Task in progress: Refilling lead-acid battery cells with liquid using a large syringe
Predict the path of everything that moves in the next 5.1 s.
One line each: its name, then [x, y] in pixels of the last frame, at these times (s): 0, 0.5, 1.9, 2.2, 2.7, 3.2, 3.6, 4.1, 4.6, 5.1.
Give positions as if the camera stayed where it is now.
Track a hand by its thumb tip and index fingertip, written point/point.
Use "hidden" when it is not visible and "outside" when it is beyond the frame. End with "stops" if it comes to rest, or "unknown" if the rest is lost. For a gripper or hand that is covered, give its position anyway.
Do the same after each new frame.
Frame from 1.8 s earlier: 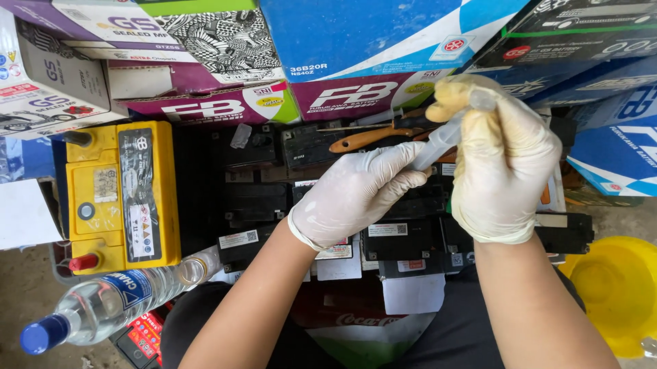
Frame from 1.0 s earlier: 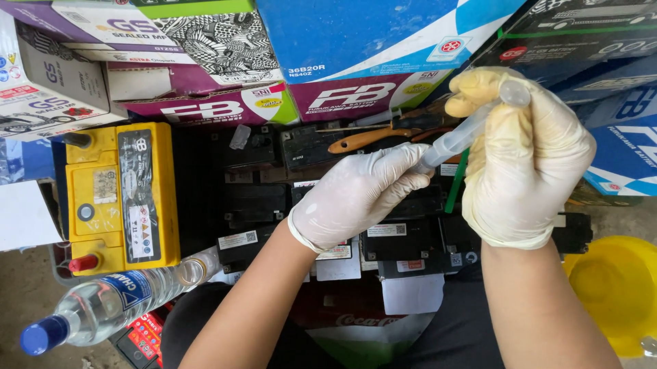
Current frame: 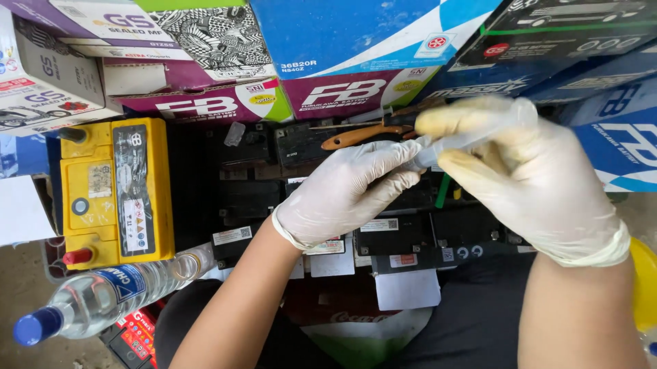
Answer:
large clear syringe: [457, 144] [473, 208] [424, 296] [423, 295] [424, 285] [425, 277] [425, 274] [425, 273] [422, 265] [425, 264]
left hand: [410, 184]/[419, 150] [418, 268]/[423, 237] [403, 244]/[426, 260] [401, 240]/[424, 258] [406, 241]/[430, 259] [404, 237]/[430, 258] [405, 235]/[429, 256] [406, 237]/[430, 257] [407, 238]/[431, 260] [410, 239]/[431, 252]
right hand: [445, 165]/[435, 128] [524, 236]/[525, 207] [430, 325]/[411, 277] outside/[410, 277] outside/[412, 277] [452, 353]/[412, 276] [449, 345]/[412, 272] [446, 337]/[415, 272] [440, 320]/[415, 273] [413, 315]/[421, 253]

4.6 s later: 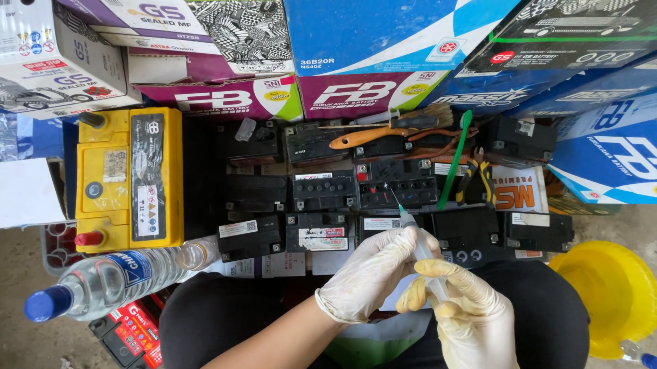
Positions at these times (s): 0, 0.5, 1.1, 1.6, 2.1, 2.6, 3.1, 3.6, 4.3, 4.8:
large clear syringe: [426, 258] [428, 258] [545, 156] [459, 132] [427, 133] [415, 132] [429, 125] [421, 123] [458, 125] [507, 126]
left hand: [412, 231]/[434, 255] [414, 233]/[434, 247] [362, 229]/[348, 171] [376, 227]/[369, 160] [376, 226]/[366, 162] [374, 225]/[367, 163] [376, 226]/[366, 163] [376, 224]/[366, 164] [380, 229]/[375, 168] [386, 231]/[383, 168]
right hand: [443, 310]/[418, 266] [414, 308]/[424, 247] [651, 123]/[623, 65] [491, 100]/[473, 80] [447, 106]/[427, 106] [428, 105]/[410, 111] [466, 99]/[436, 100] [443, 98]/[414, 105] [501, 95]/[472, 83] [557, 104]/[528, 83]

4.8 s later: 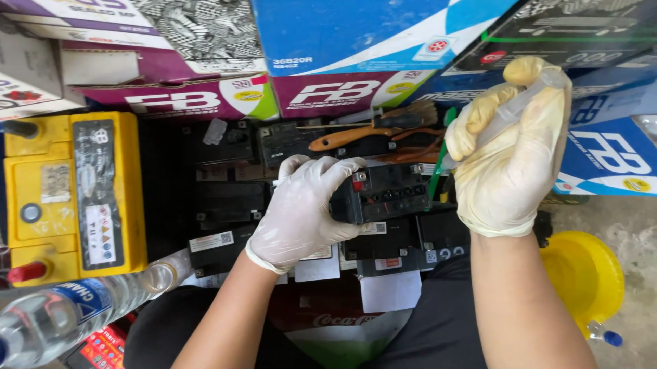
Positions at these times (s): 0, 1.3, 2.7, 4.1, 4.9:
large clear syringe: [499, 121] [498, 127] [506, 121] [515, 117] [439, 140]
small black battery with open cells and red terminal: [385, 192] [389, 191] [380, 191] [378, 189] [371, 190]
left hand: [371, 232]/[365, 166] [375, 230]/[373, 163] [355, 227]/[359, 163] [358, 224]/[351, 164] [354, 225]/[345, 164]
right hand: [554, 97]/[521, 74] [550, 113]/[508, 104] [556, 106]/[500, 97] [547, 104]/[549, 65] [458, 129]/[447, 115]

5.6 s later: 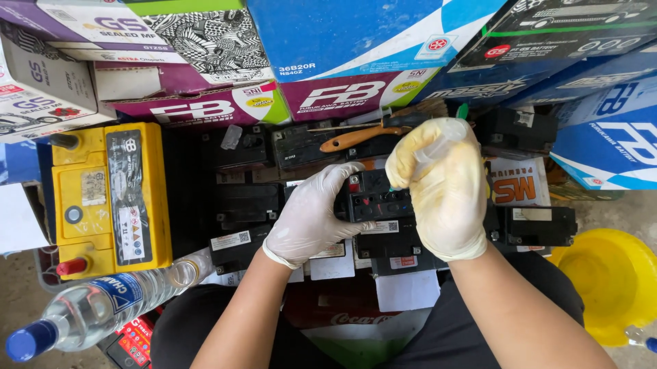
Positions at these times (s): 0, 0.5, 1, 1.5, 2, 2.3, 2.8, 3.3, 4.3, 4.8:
large clear syringe: [429, 154] [443, 170] [440, 173] [438, 173] [458, 147] [446, 142] [435, 142] [429, 135] [445, 120] [540, 120]
right hand: [452, 138]/[417, 144] [483, 128]/[449, 185] [456, 139]/[442, 172] [456, 136]/[438, 165] [494, 140]/[454, 125] [487, 128]/[448, 118] [470, 123]/[431, 131] [470, 109]/[426, 104] [491, 95]/[441, 98] [615, 111]/[555, 98]

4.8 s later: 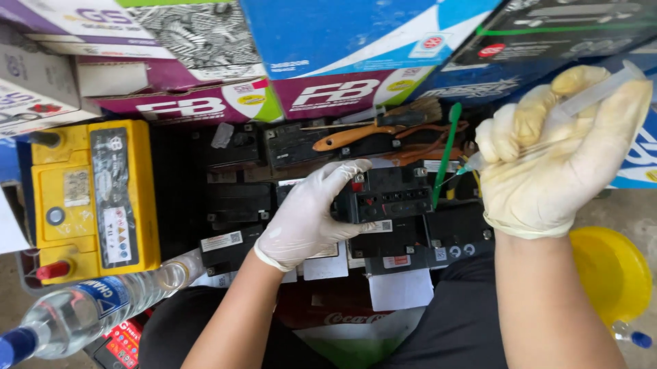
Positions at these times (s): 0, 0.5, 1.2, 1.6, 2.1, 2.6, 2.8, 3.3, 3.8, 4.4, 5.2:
large clear syringe: [554, 116] [538, 119] [522, 122] [522, 121] [503, 125] [484, 126] [488, 123] [491, 119] [484, 125] [491, 113] [506, 102]
left hand: [374, 229]/[369, 165] [373, 231]/[380, 165] [372, 235]/[388, 165] [372, 234]/[388, 164] [365, 236]/[384, 166] [366, 236]/[383, 167] [368, 235]/[383, 167] [365, 239]/[382, 166] stops
right hand: [640, 106]/[571, 92] [613, 101]/[548, 100] [576, 105]/[532, 107] [573, 103]/[524, 116] [554, 103]/[494, 123] [520, 98]/[481, 87] [522, 100]/[482, 78] [530, 93]/[480, 89] [526, 94]/[481, 86] [530, 86]/[480, 91] [566, 69]/[504, 69]

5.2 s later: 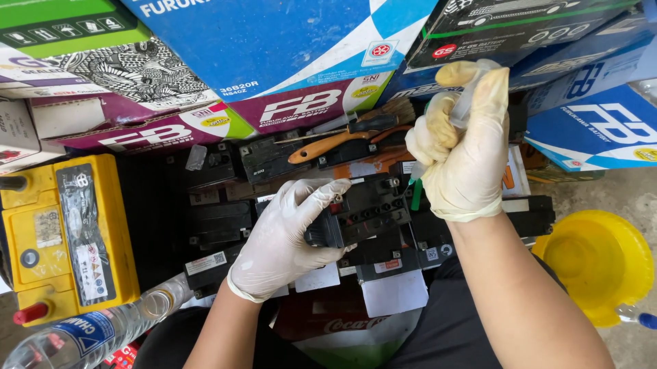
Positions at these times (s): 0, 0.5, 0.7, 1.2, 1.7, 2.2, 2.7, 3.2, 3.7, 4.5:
large clear syringe: [457, 115] [467, 146] [464, 146] [459, 141] [445, 145] [424, 158] [408, 174] [412, 183] [376, 184] [368, 201]
small black battery with open cells and red terminal: [364, 210] [362, 204] [359, 204] [357, 204] [357, 204] [356, 206] [350, 207] [351, 207] [343, 210] [343, 211]
left hand: [339, 255]/[347, 183] [343, 245]/[334, 179] [344, 245]/[330, 180] [339, 242]/[331, 179] [336, 243]/[334, 178] [335, 244]/[335, 178] [335, 244]/[333, 178] [331, 243]/[332, 177] [337, 242]/[330, 181] [338, 244]/[329, 181]
right hand: [509, 80]/[452, 82] [583, 112]/[484, 171] [576, 109]/[474, 171] [557, 104]/[473, 166] [534, 107]/[455, 171] [508, 122]/[432, 189] [453, 138]/[397, 202] [496, 165]/[421, 226] [450, 167]/[387, 222] [402, 178]/[373, 210]

